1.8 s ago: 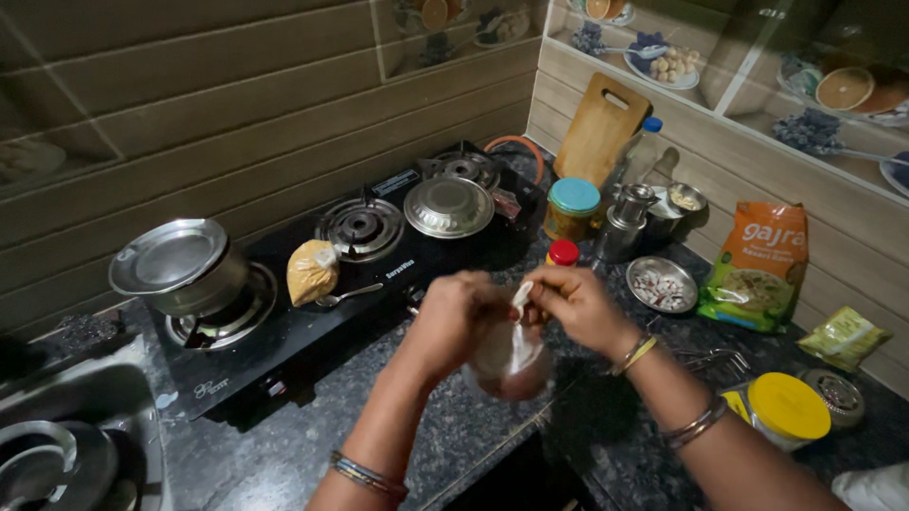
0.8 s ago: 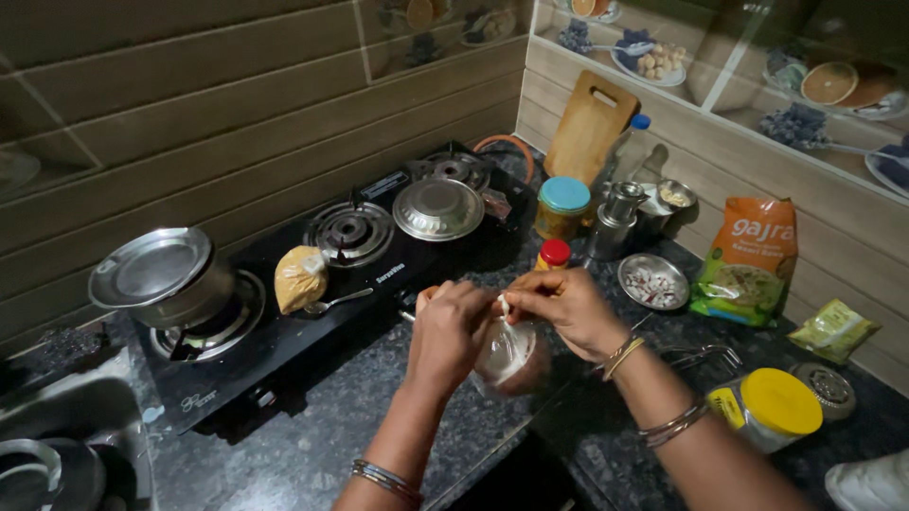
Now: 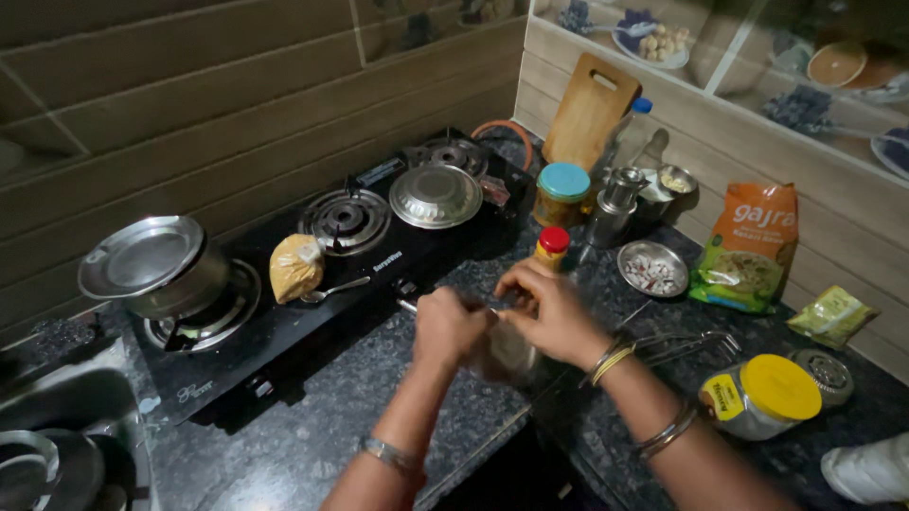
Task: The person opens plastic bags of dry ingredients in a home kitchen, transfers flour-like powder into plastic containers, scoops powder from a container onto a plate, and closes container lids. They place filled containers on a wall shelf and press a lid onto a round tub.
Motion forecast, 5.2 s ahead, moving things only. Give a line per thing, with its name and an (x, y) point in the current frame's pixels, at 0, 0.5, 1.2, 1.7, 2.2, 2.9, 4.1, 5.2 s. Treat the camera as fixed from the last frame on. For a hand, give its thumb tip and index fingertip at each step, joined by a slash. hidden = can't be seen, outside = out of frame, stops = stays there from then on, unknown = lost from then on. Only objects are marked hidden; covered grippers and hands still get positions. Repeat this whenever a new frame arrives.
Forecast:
knotted clear bag of reddish-brown powder: (506, 352) (481, 368) (563, 337) (834, 463) (827, 484) (794, 431) hidden hidden
honey jar with yellow lid: (761, 396) (761, 396) (761, 396) (761, 396) (778, 393) (759, 362) (794, 339) hidden
left hand: (488, 316)/(480, 306) (484, 334)/(484, 344) (544, 306)/(540, 300) (754, 372)/(747, 352) (797, 437)/(836, 368) (755, 392)/(779, 361) (786, 296)/(760, 303) outside
right hand: (511, 318)/(509, 298) (491, 351)/(486, 324) (583, 315)/(595, 330) (877, 440)/(881, 450) (858, 466)/(864, 486) (805, 422)/(802, 435) (810, 280)/(807, 296) outside

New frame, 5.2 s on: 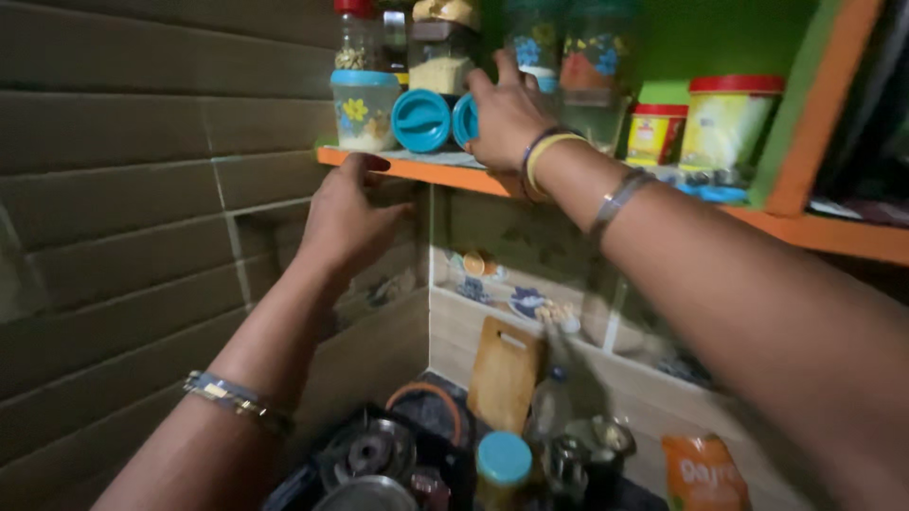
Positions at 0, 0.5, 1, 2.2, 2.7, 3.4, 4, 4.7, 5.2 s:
clear plastic container with teal leaf print: (490, 122) (490, 108) (483, 124) (508, 110) (496, 90) (313, 435) outside outside outside
round blue screw lid: (470, 121) (479, 104) (471, 123) (502, 49) (501, 6) (266, 378) outside outside outside
left hand: (408, 211)/(377, 166) (435, 143)/(430, 141) (437, 152)/(434, 149) (433, 162)/(429, 162) (471, 160)/(403, 75) (387, 482)/(329, 356) outside outside outside
right hand: (471, 152)/(472, 81) (462, 144)/(480, 88) (455, 140)/(465, 75) (472, 68)/(502, 53) (445, 29)/(462, 5) (221, 377)/(331, 322) outside outside outside

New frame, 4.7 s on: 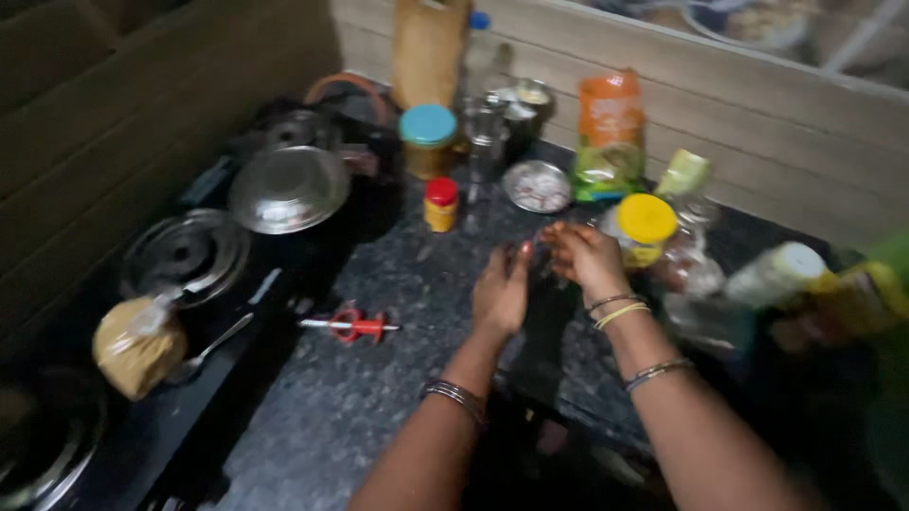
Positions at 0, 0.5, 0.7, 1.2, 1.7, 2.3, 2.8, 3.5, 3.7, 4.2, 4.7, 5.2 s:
clear plastic container with teal leaf print: (700, 322) (700, 322) (700, 322) (709, 323) (690, 323) (568, 329) (271, 386) (178, 488) outside outside outside outside
round blue screw lid: (743, 332) (743, 332) (743, 332) (735, 318) (715, 303) (575, 284) (225, 371) (39, 492) outside outside (57, 349) outside
left hand: (525, 249)/(507, 243) (673, 255)/(650, 252) (703, 262)/(682, 259) (709, 295)/(671, 287) (667, 338)/(657, 296) (591, 375)/(513, 286) (333, 378)/(271, 327) (184, 490)/(196, 370) outside/(205, 389) outside/(203, 396) outside outside
right hand: (562, 230)/(552, 234) (730, 262)/(706, 270) (768, 275)/(769, 271) (713, 337)/(721, 325) (704, 331)/(725, 312) (549, 318)/(569, 236) (199, 403)/(211, 316) outside/(8, 459) outside outside (17, 275)/(20, 320) (210, 323)/(211, 312)

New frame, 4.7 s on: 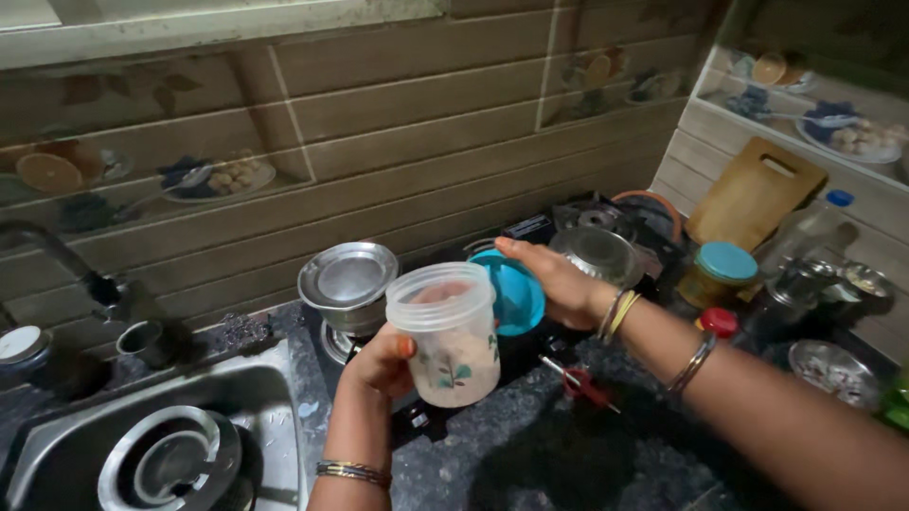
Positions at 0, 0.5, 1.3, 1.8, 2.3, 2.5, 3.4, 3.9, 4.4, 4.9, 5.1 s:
clear plastic container with teal leaf print: (447, 338) (423, 327) (292, 384) (103, 509) outside outside (246, 475) (350, 463) (360, 450) (337, 458) (339, 452)
round blue screw lid: (508, 292) (442, 271) (289, 309) (61, 428) outside outside (185, 444) (315, 409) (321, 407) (297, 414) (299, 407)
small steel spoon: hidden (490, 333) (379, 345) hidden hidden hidden (197, 385) (333, 455) (377, 426) (365, 406) (366, 390)
left hand: (409, 352)/(470, 293) (415, 334)/(429, 289) (288, 409)/(295, 334) outside/(81, 446) outside/(38, 490) outside/(37, 492) outside/(212, 434) outside/(343, 406) outside/(345, 396) outside/(324, 416) outside/(327, 414)
right hand: (503, 242)/(479, 266) (493, 323)/(494, 316) (390, 346)/(375, 341) (181, 393)/(199, 379) (130, 430)/(140, 395) (148, 413)/(162, 401) (246, 363)/(213, 356) (373, 433)/(340, 442) (377, 414)/(375, 417) (383, 360)/(379, 368) (385, 345)/(381, 353)

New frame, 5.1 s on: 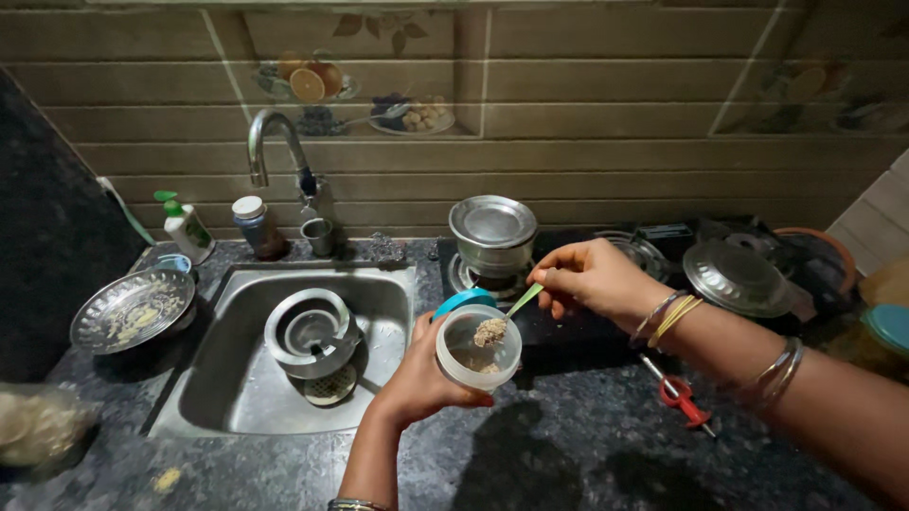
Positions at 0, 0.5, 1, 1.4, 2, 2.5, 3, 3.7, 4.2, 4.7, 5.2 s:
clear plastic container with teal leaf print: (477, 351) (501, 340) (528, 326) (547, 321) (610, 310) (653, 351) (697, 364) (720, 381) (754, 396) outside outside
round blue screw lid: (463, 301) (488, 288) (517, 274) (537, 273) (600, 268) (653, 301) (728, 316) (735, 363) (766, 378) outside outside
small steel spoon: (513, 309) (540, 288) (554, 309) (631, 270) (636, 332) hidden hidden (626, 335) stops
left hand: (487, 405)/(475, 318) (511, 397)/(499, 303) (537, 382)/(525, 286) (559, 365)/(543, 284) (617, 355)/(603, 279) (642, 396)/(657, 314) (684, 415)/(703, 322) (726, 422)/(741, 345) (766, 441)/(766, 354) outside outside
right hand: (541, 277)/(531, 285) (568, 252)/(557, 258) (586, 301)/(570, 285) (681, 264)/(665, 267) (653, 349)/(650, 349) (687, 295)/(658, 316) (725, 312)/(702, 293) (718, 391)/(723, 328) (752, 409)/(752, 339) outside outside

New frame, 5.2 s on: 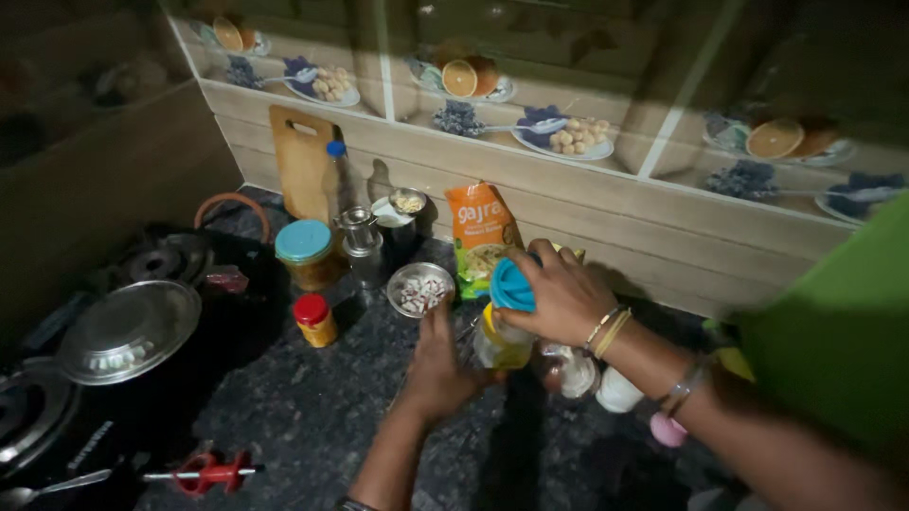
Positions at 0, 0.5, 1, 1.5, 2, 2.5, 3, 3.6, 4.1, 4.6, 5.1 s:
left hand: (503, 376)/(444, 285) (489, 338)/(424, 274) (372, 248)/(367, 213) outside outside outside outside outside outside outside outside
right hand: (500, 318)/(507, 249) (510, 316)/(518, 253) (337, 249)/(354, 227) outside outside outside outside outside outside outside outside

